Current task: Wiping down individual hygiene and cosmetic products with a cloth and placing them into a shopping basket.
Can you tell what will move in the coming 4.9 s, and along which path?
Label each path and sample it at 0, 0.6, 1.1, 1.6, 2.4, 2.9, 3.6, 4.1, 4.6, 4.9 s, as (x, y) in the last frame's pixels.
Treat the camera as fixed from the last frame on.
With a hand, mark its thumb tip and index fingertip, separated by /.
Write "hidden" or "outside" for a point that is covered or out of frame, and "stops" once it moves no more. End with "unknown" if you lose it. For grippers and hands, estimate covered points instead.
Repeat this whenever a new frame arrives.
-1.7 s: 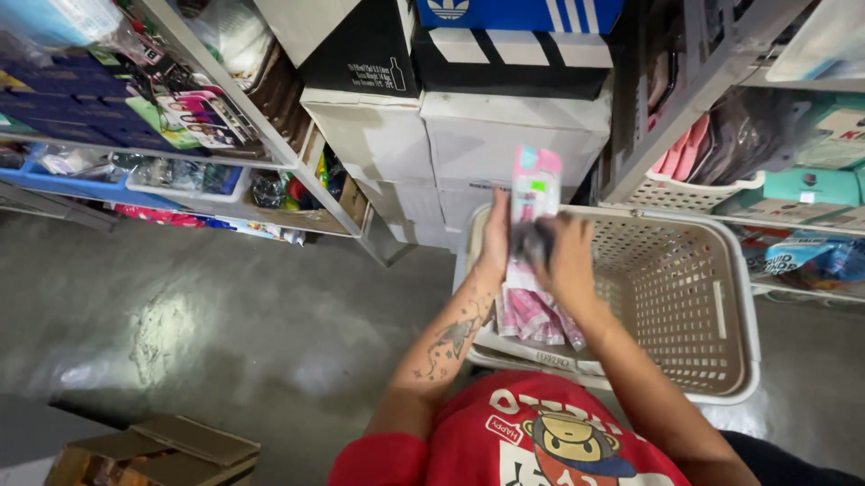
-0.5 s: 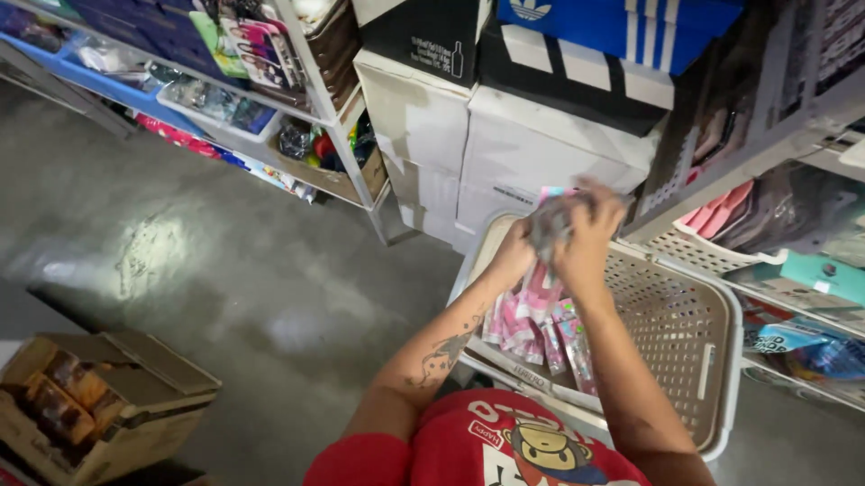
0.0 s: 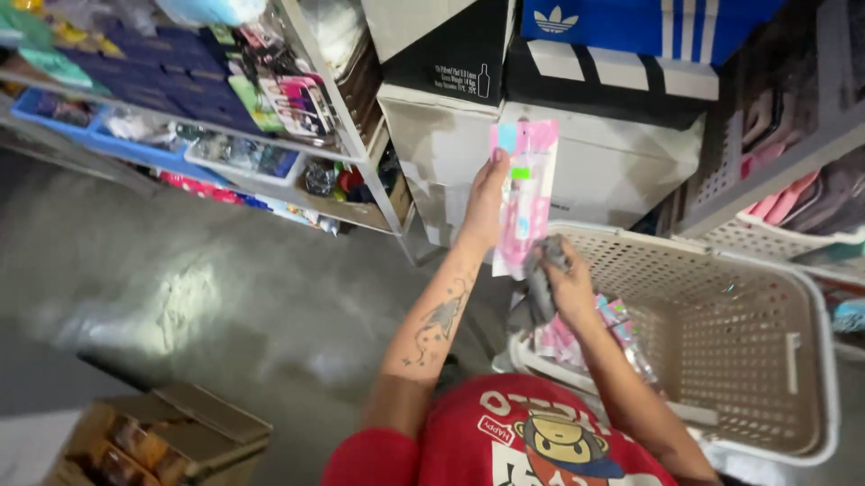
dark gray cloth: (538, 283) (486, 220) (474, 223) (490, 214) (641, 218) (759, 231) (822, 264) (781, 299) (763, 299) (796, 326)
pink toothbrush pack: (523, 197) (499, 169) (484, 160) (499, 167) (593, 223) (689, 242) (705, 298) (719, 295) (756, 240) (760, 267)
left hand: (503, 149)/(509, 146) (449, 173)/(494, 184) (450, 162)/(478, 182) (474, 168)/(494, 175) (598, 222)/(594, 206) (689, 216)/(686, 213) (741, 259)/(739, 247) (722, 267)/(743, 246) (750, 213)/(741, 204) (758, 210)/(755, 213)
right hand: (535, 255)/(539, 245) (473, 248)/(477, 217) (460, 244)/(466, 220) (491, 201)/(510, 177) (689, 180)/(692, 180) (802, 216)/(791, 217) (840, 262)/outside (771, 307)/(798, 269) (741, 273)/(752, 260) (777, 276)/(777, 305)

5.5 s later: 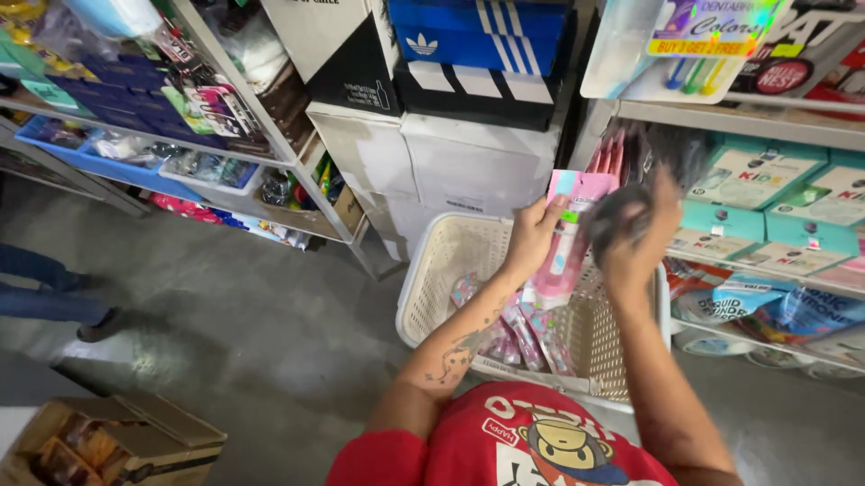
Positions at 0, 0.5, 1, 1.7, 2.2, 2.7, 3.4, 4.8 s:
dark gray cloth: (618, 219) (561, 266) (536, 218) (522, 253) (595, 266) (602, 253) (601, 260) (617, 259)
pink toothbrush pack: (570, 238) (536, 213) (527, 274) (532, 214) (599, 206) (600, 193) (593, 200) (602, 205)
left hand: (559, 204)/(568, 209) (547, 190)/(503, 157) (518, 202)/(544, 198) (535, 205)/(523, 183) (573, 188)/(549, 140) (577, 161)/(577, 148) (606, 162)/(590, 138) (598, 143)/(582, 163)
right hand: (629, 204)/(661, 168) (547, 258)/(554, 247) (548, 220)/(542, 178) (520, 257)/(521, 237) (589, 216)/(593, 219) (599, 196)/(603, 203) (605, 193)/(602, 199) (618, 194)/(615, 202)

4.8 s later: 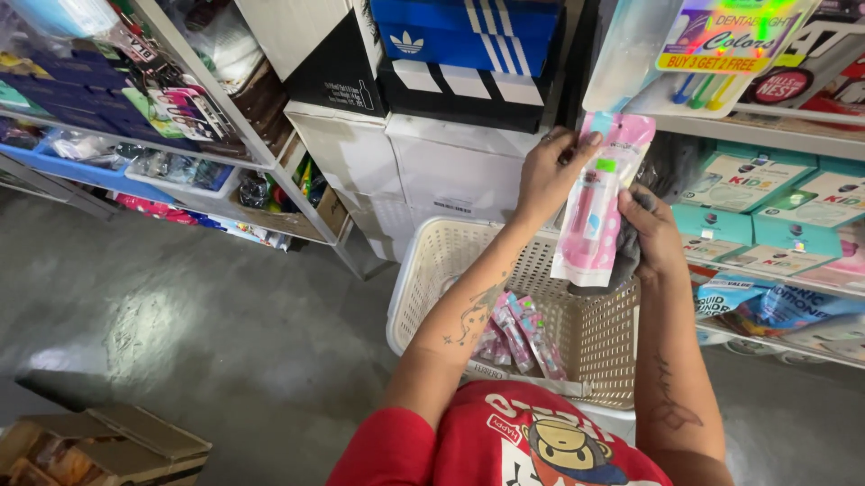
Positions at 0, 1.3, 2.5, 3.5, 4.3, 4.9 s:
dark gray cloth: (619, 257) (632, 203) (607, 219) (532, 410) (550, 379) (570, 256)
pink toothbrush pack: (599, 198) (594, 200) (560, 226) (658, 271) stops
pink toothbrush pack: hidden hidden hidden (484, 341) (504, 306) (562, 327)
left hand: (605, 141)/(586, 160) (599, 147)/(589, 142) (585, 148)/(575, 149) (505, 371)/(500, 375) (481, 280)/(494, 278) (553, 293)/(560, 278)
right hand: (621, 190)/(618, 198) (638, 139)/(641, 140) (606, 153)/(601, 147) (508, 377)/(521, 375) (536, 354)/(537, 340) (576, 264)/(578, 223)

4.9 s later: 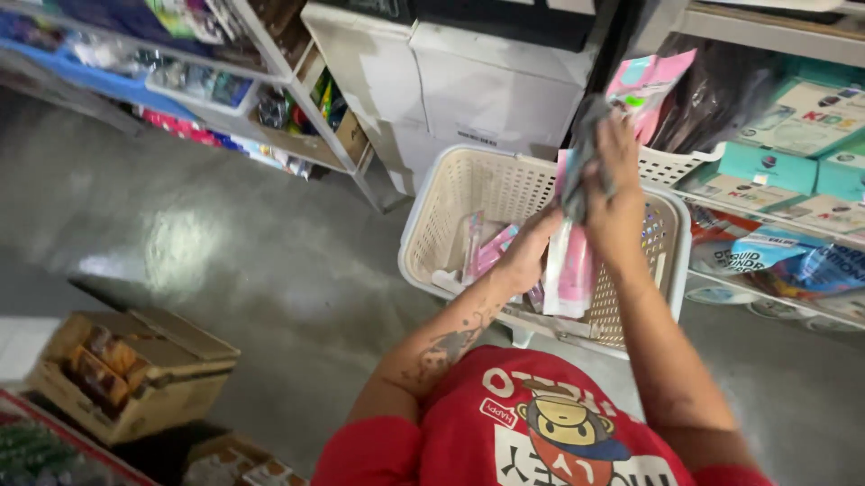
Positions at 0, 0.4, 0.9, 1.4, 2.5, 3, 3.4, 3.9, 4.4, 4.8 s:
dark gray cloth: (585, 159) (591, 156) (595, 199) (559, 226) (658, 180) (708, 177) (604, 194) (629, 172) (582, 277) (649, 235)
pink toothbrush pack: (570, 243) (569, 220) (564, 198) (565, 172) (593, 207) (604, 205) (603, 180) (599, 205) (571, 145) (633, 166)
left hand: (564, 207)/(574, 194) (573, 174)/(589, 183) (558, 153)/(531, 112) (564, 139)/(600, 117) (598, 176)/(594, 139) (608, 190)/(613, 182) (585, 191)/(603, 201) (587, 175)/(611, 177) (552, 141)/(572, 142) (624, 159)/(602, 172)
right hand: (591, 168)/(598, 121) (577, 196)/(594, 137) (580, 232)/(592, 212) (540, 260)/(549, 234) (627, 163)/(680, 144) (712, 154)/(784, 115) (596, 197)/(636, 152) (617, 167)/(668, 118) (615, 224)/(607, 182) (642, 170)/(647, 171)

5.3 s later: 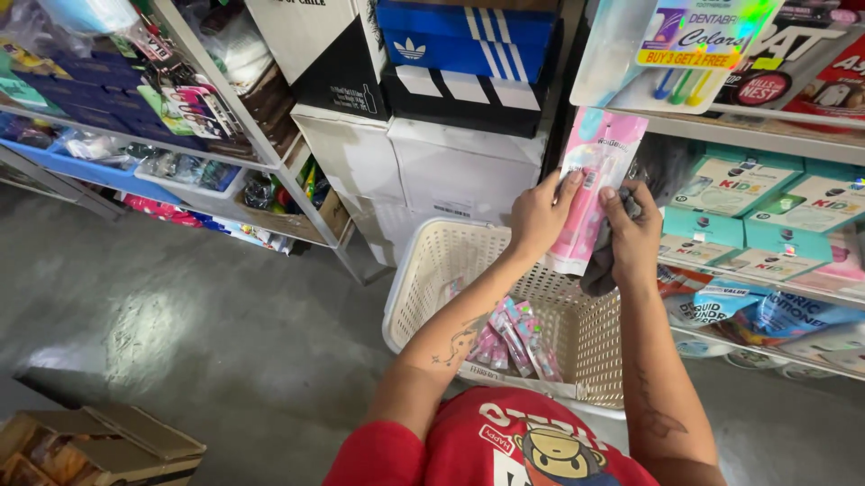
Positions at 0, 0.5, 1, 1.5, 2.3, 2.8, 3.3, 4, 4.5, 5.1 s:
dark gray cloth: (607, 254) (608, 254) (607, 252) (604, 261) (589, 209) (592, 201) (557, 196) (544, 166) (556, 169) (540, 226)
pink toothbrush pack: (592, 192) (591, 192) (588, 191) (583, 203) (554, 193) (545, 178) (509, 180) (474, 122) stops
left hand: (580, 179)/(570, 189) (579, 168)/(574, 171) (602, 137)/(583, 154) (593, 140)/(589, 132) (567, 167)/(552, 152) (570, 154)/(559, 128) (580, 125)/(580, 87) (598, 60)/(602, 42) (602, 48)/(597, 47) (536, 184)/(533, 163)
right hand: (605, 187)/(608, 188) (605, 187)/(605, 187) (600, 190)/(603, 189) (598, 197)/(599, 201) (578, 145)/(594, 132) (589, 138)/(595, 130) (538, 142)/(556, 139) (548, 102)/(563, 106) (568, 117)/(582, 112) (535, 213)/(550, 192)

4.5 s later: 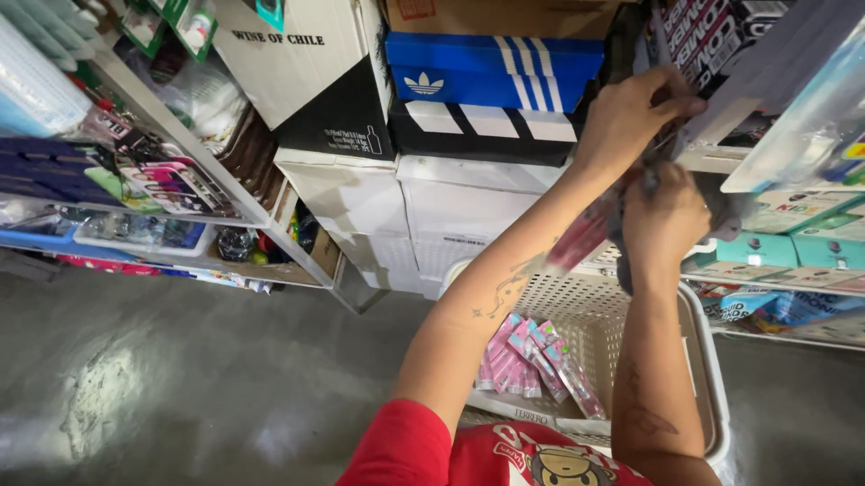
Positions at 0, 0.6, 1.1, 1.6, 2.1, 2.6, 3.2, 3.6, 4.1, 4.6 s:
dark gray cloth: (624, 236) (612, 304) (509, 418) (545, 390) (426, 303) (416, 276) (524, 306) (512, 296) (463, 336) (424, 353)
pink toothbrush pack: hidden hidden hidden (501, 342) (460, 262) (463, 262) (475, 284) (457, 292) (438, 285) (458, 290)
left hand: (697, 108)/(681, 101) (596, 248)/(591, 224) (500, 369)/(493, 371) (495, 330)/(484, 322) (405, 277)/(452, 274) (391, 269)/(444, 263) (457, 302)/(458, 261) (448, 278)/(455, 273) (424, 252)/(453, 261) (468, 272)/(482, 252)
right hand: (639, 178)/(653, 169) (595, 279)/(629, 271) (494, 377)/(504, 380) (515, 365)/(512, 348) (430, 330)/(424, 294) (420, 308)/(407, 266) (517, 266)/(521, 242) (532, 239)/(530, 239) (461, 342)/(475, 310) (416, 344)/(428, 285)

